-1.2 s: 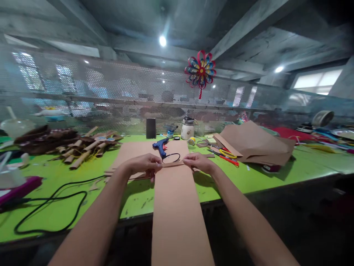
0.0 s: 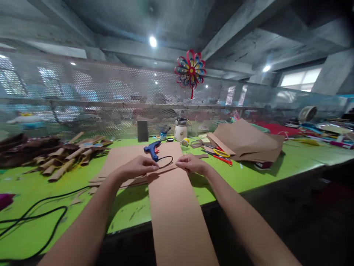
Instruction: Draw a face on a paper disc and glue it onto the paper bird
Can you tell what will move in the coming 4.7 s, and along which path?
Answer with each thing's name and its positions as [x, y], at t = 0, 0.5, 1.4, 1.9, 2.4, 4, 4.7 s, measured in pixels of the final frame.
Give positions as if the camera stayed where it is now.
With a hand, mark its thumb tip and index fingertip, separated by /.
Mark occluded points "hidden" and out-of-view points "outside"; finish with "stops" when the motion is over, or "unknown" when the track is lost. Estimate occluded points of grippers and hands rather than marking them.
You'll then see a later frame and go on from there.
long brown paper strip: [176, 213] [171, 206] [168, 210] [167, 211] [168, 214] [161, 197] [170, 211]
left hand: [160, 168]/[159, 171] [165, 178]/[163, 177] [169, 174]/[166, 174] [167, 175]/[165, 176] [167, 175]/[162, 179] [162, 158]/[166, 163] [163, 172]/[161, 174]
right hand: [175, 165]/[180, 169] [171, 171]/[176, 174] [169, 169]/[175, 176] [169, 172]/[173, 176] [169, 174]/[173, 176] [174, 149]/[173, 151] [164, 174]/[166, 175]

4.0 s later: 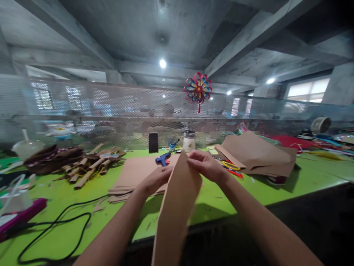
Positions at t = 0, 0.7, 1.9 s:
long brown paper strip: [177, 207] [184, 224] [187, 256]
left hand: [177, 169]/[179, 174] [176, 183]/[173, 185] [179, 192]/[178, 189]
right hand: [189, 160]/[188, 162] [178, 185]/[178, 185] [183, 193]/[181, 197]

